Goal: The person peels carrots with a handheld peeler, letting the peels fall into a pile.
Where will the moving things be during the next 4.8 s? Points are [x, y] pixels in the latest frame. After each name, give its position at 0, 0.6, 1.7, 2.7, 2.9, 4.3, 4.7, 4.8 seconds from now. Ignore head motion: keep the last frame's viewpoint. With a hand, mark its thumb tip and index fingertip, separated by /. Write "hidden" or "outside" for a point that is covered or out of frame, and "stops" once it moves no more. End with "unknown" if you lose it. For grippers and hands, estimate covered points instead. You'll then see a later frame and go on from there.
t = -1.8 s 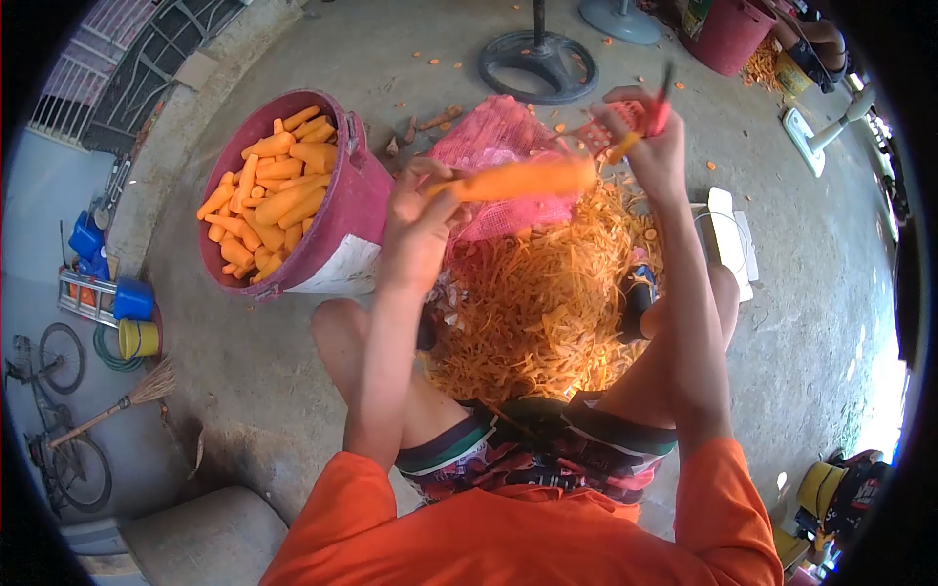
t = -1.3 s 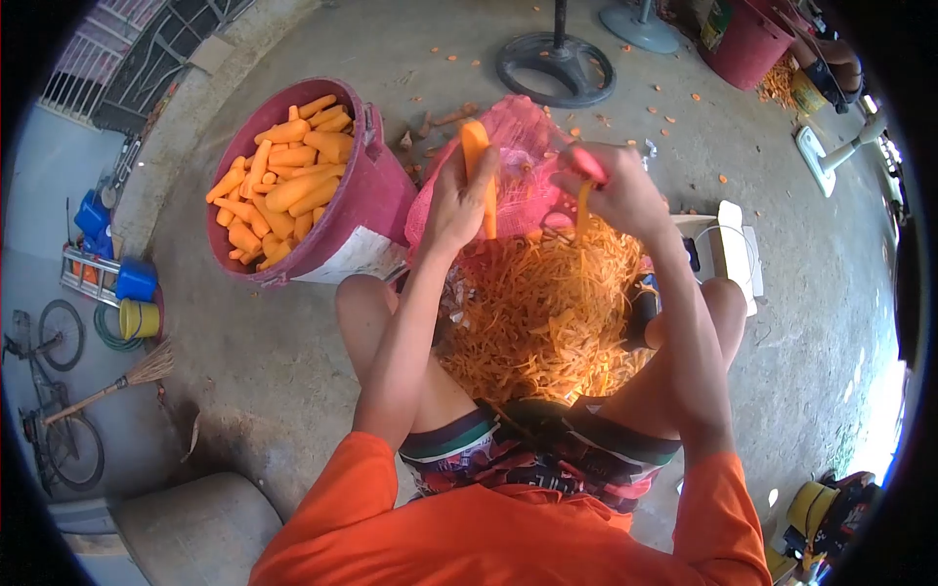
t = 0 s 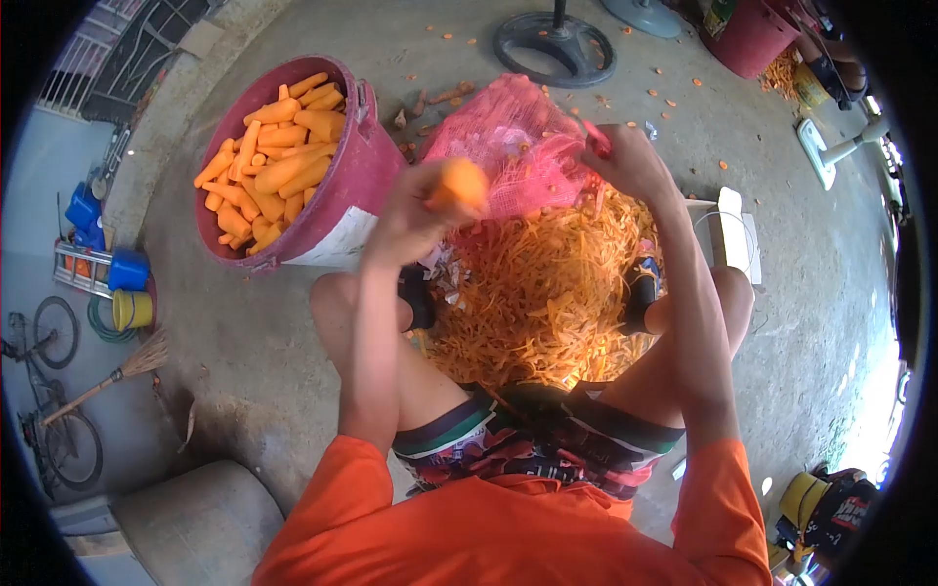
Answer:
slender peeled carrot: [460, 188] [246, 118] stops
thick tapered carrot: hidden hidden hidden [501, 271] [499, 236] [500, 158] [512, 156] [519, 154]
red-handled knife: [594, 136] [644, 132] [667, 135] [633, 171] [627, 185] [561, 157] stops
orange-red peeler: hidden [641, 188] [656, 157] [654, 232] [643, 247] [585, 214] [591, 194] [593, 186]
pink mesh sack: [510, 146] [503, 151] [518, 132] [525, 134] stops
left hand: [449, 199]/[457, 183] [497, 220]/[490, 206] [490, 147]/[491, 149] [498, 245]/[504, 250] [497, 213]/[512, 219] [511, 167]/[497, 143] [513, 167]/[501, 145] [517, 169]/[506, 144]
right hand: [583, 156]/[597, 148] [632, 152]/[643, 138] [656, 145]/[662, 130] [640, 198]/[643, 177] [635, 213]/[635, 182] [580, 167]/[587, 167] [570, 165]/[580, 169] [581, 163]/[588, 168]

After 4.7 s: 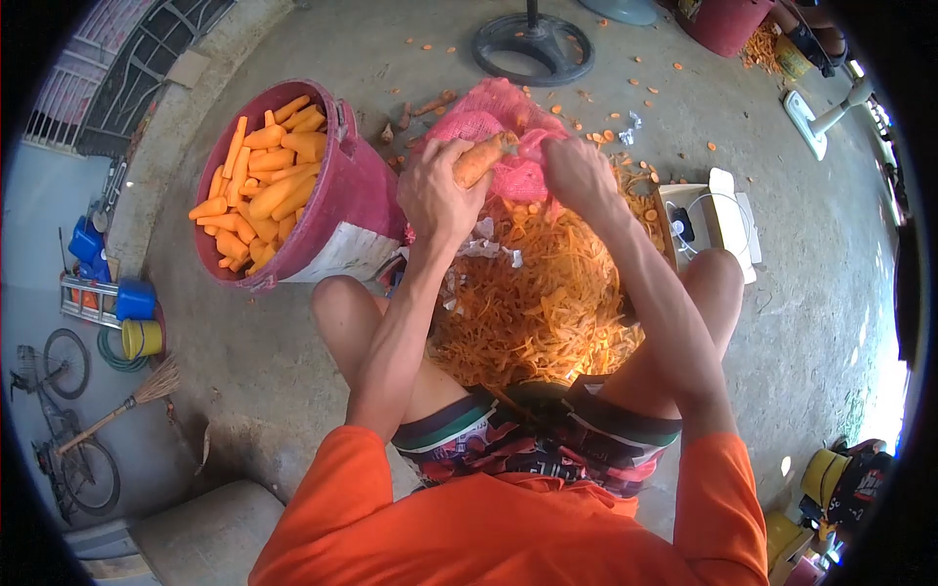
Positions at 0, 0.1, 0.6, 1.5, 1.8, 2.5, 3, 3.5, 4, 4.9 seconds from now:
thick tapered carrot: [482, 158] [491, 156] [454, 184] [476, 219] [472, 220] [472, 223] [462, 234] [464, 212] [467, 224] [457, 235]
red-handled knife: [536, 157] [539, 152] [595, 110] [595, 89] [592, 89] [574, 107] [537, 160] [586, 92] [563, 113] [517, 188]
orange-red peeler: [565, 186] [566, 178] [570, 147] [543, 126] [547, 120] [525, 141] [493, 192] [536, 134] [517, 143] [468, 233]
left hand: [485, 169]/[471, 148] [490, 170]/[477, 148] [438, 148]/[462, 149] [466, 176]/[500, 182] [464, 175]/[492, 172] [466, 176]/[485, 162] [451, 172]/[483, 169] [451, 172]/[486, 176] [457, 174]/[487, 165] [455, 175]/[481, 161]
right hand: [543, 160]/[554, 164] [556, 158]/[565, 162] [550, 127]/[557, 126] [511, 127]/[523, 115] [509, 132]/[517, 123] [493, 148]/[502, 136] [478, 168]/[492, 155] [509, 115]/[513, 115] [504, 128]/[507, 120] [471, 170]/[476, 160]

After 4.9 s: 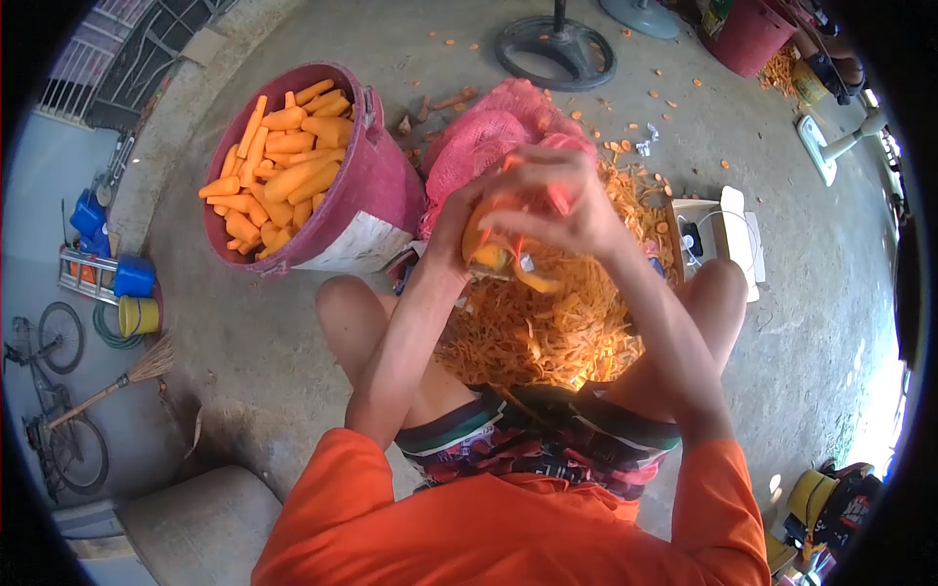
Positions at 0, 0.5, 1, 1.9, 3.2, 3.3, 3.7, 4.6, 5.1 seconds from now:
thick tapered carrot: [488, 234] [496, 222] [492, 232] [501, 221] [491, 240] [501, 230] [491, 221] [456, 168] [470, 189]
red-handled knife: [558, 193] [636, 99] [560, 191] [636, 101] [556, 191] [612, 106] [621, 105] [519, 171] [517, 173]
orange-red peeler: [506, 234] [577, 132] [508, 231] [576, 128] [497, 231] [556, 139] [569, 126] [530, 211] hidden
left hand: [492, 174]/[517, 163] [492, 176]/[521, 172] [490, 169]/[515, 164] [497, 177]/[524, 166] [484, 179]/[509, 161] [489, 180]/[517, 170] [481, 170]/[513, 179] [476, 179]/[452, 152] [498, 219]/[480, 189]
right hand: [515, 172]/[520, 162] [556, 129]/[563, 120] [515, 177]/[522, 167] [555, 123]/[560, 111] [503, 182]/[504, 177] [537, 136]/[538, 133] [561, 106]/[564, 105] [515, 193]/[526, 177] [525, 195]/[535, 184]

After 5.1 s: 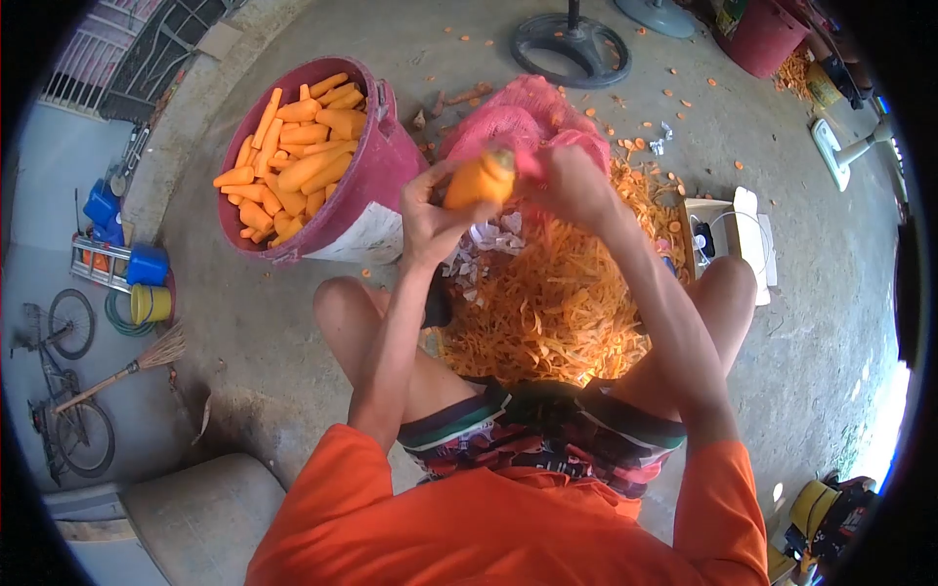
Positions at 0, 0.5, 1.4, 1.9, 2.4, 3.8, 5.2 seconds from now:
thick tapered carrot: [481, 182] [348, 142] [313, 134] stops
medium long carrot: hidden hidden hidden hidden [523, 255] [522, 172] [507, 195]
red-handled knife: [526, 166] [600, 145] [722, 140] [713, 147] [654, 160] [553, 179] [619, 136]
orange-red peeler: hidden hidden [700, 174] [690, 182] [660, 219] [586, 222] [600, 185]
pink mesh sack: [523, 129] [523, 129] [532, 139] [529, 134] [504, 142] stops
left hand: [504, 208]/[487, 179] [287, 175]/[359, 106] [515, 156]/[510, 146] [485, 156]/[479, 148] [514, 226]/[505, 216] [561, 218]/[542, 197] [504, 160]/[511, 148]
right hand: [534, 188]/[545, 177] [590, 163]/[607, 154] [697, 153]/[707, 154] [701, 162]/[705, 144] [657, 192]/[661, 165] [577, 184]/[581, 171] [590, 165]/[603, 156]

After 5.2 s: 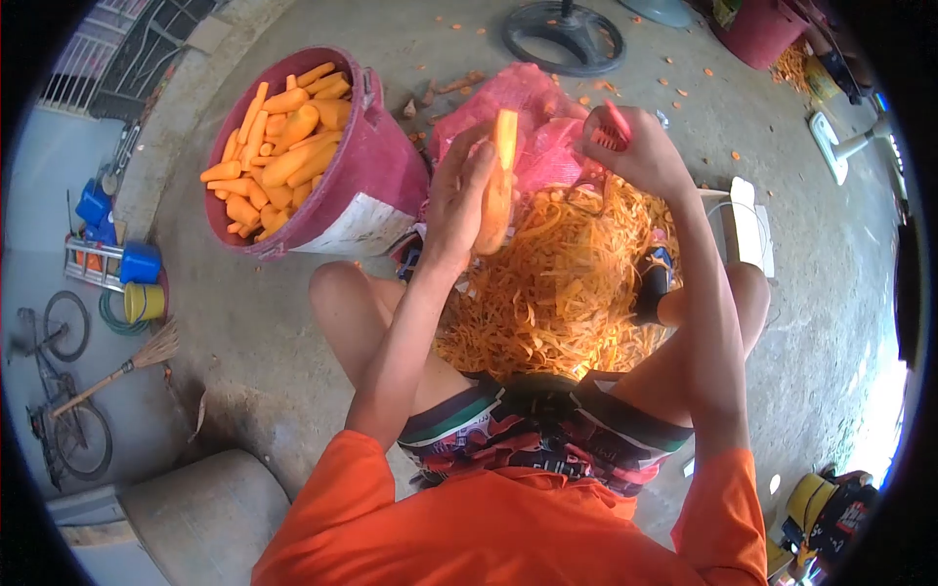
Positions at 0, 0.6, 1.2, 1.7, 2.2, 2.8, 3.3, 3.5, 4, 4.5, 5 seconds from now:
medium long carrot: [497, 183] [511, 212] [509, 211] [509, 221] [510, 211] [504, 213] [504, 219] [504, 214] stops
red-handled knife: [616, 122] [610, 127] [639, 88] [612, 114] [640, 90] [641, 81] [605, 136] [624, 96] [610, 134] [597, 125] [640, 79]
orange-red peeler: [595, 173] [555, 175] [583, 120] [566, 138] [583, 126] [583, 112] [545, 182] [571, 128] [545, 173] [545, 149] [580, 109]
left hand: [493, 147]/[502, 134] [510, 157]/[530, 145] [509, 166]/[536, 158] [506, 168]/[528, 157] [504, 164]/[532, 156] [500, 164]/[528, 153] [502, 157]/[526, 143] [497, 167]/[521, 155] [499, 152]/[525, 142] [493, 163]/[518, 152] [487, 158]/[515, 145]
right hand: [584, 152]/[598, 143] [539, 161]/[548, 143] [552, 126]/[559, 114] [555, 114]/[567, 106] [550, 128]/[561, 112] [556, 117]/[566, 106] [527, 163]/[534, 142] [549, 123]/[558, 111] [529, 167]/[537, 138] [527, 153]/[539, 132] [548, 109]/[558, 98]

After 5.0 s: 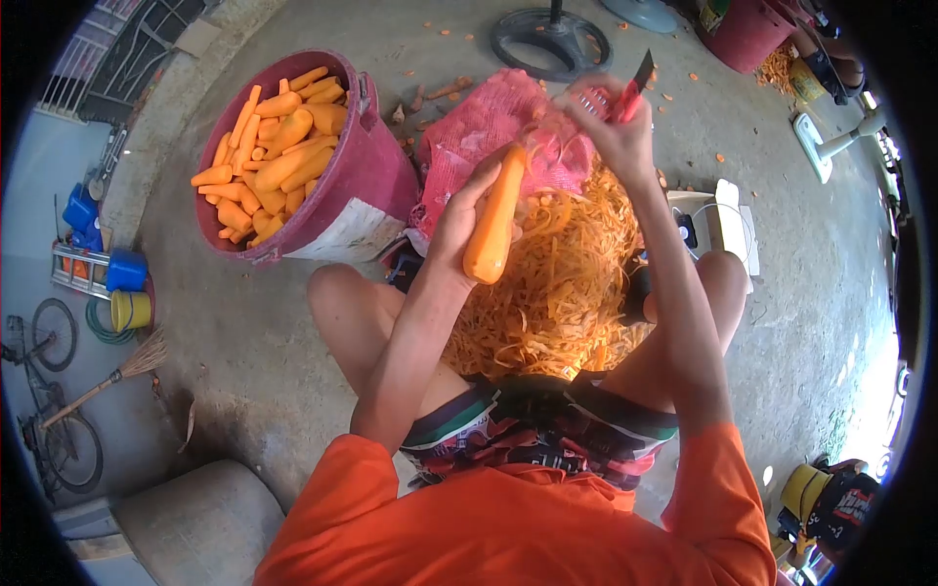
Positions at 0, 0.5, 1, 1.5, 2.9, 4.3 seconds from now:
medium long carrot: [495, 217] [493, 218] [487, 214] [492, 245] [495, 217] [490, 221]
red-handled knife: [635, 89] [609, 100] [595, 133] [545, 155] [623, 95] [622, 91]
orange-red peeler: [577, 117] [561, 132] [533, 179] [500, 223] [563, 121] [576, 109]
right hand: [546, 117]/[556, 107] [530, 139]/[541, 126] [518, 161]/[527, 145] [490, 200]/[495, 176] [537, 125]/[545, 106] [537, 122]/[548, 96]

